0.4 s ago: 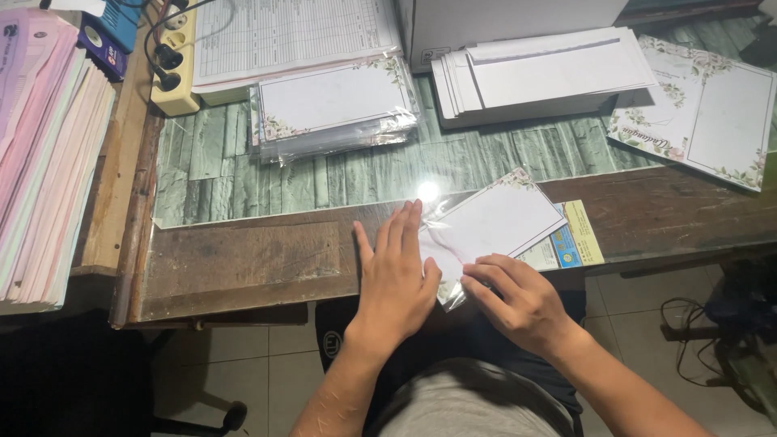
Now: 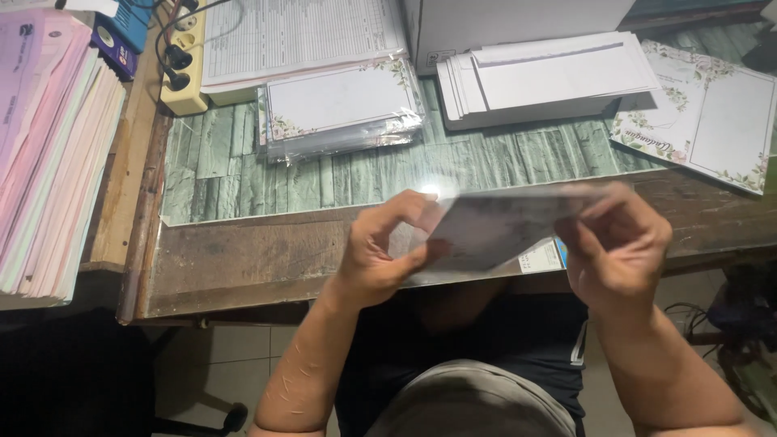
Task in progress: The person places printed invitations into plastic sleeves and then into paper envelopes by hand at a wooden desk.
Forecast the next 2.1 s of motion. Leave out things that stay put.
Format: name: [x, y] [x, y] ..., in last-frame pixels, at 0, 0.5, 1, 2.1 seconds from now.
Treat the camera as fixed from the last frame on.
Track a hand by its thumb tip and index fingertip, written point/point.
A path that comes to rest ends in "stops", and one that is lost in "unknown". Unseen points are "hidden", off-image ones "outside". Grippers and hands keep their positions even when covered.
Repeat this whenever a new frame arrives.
floral invitation in clear plastic sleeve: [504, 228] [377, 152] [343, 83] [346, 87]
left hand: [446, 247]/[445, 231] [370, 123]/[362, 115] [277, 86]/[259, 69] [377, 99]/[371, 83]
right hand: [558, 232]/[563, 225] [439, 104]/[445, 95] [399, 73]/[410, 79] unknown

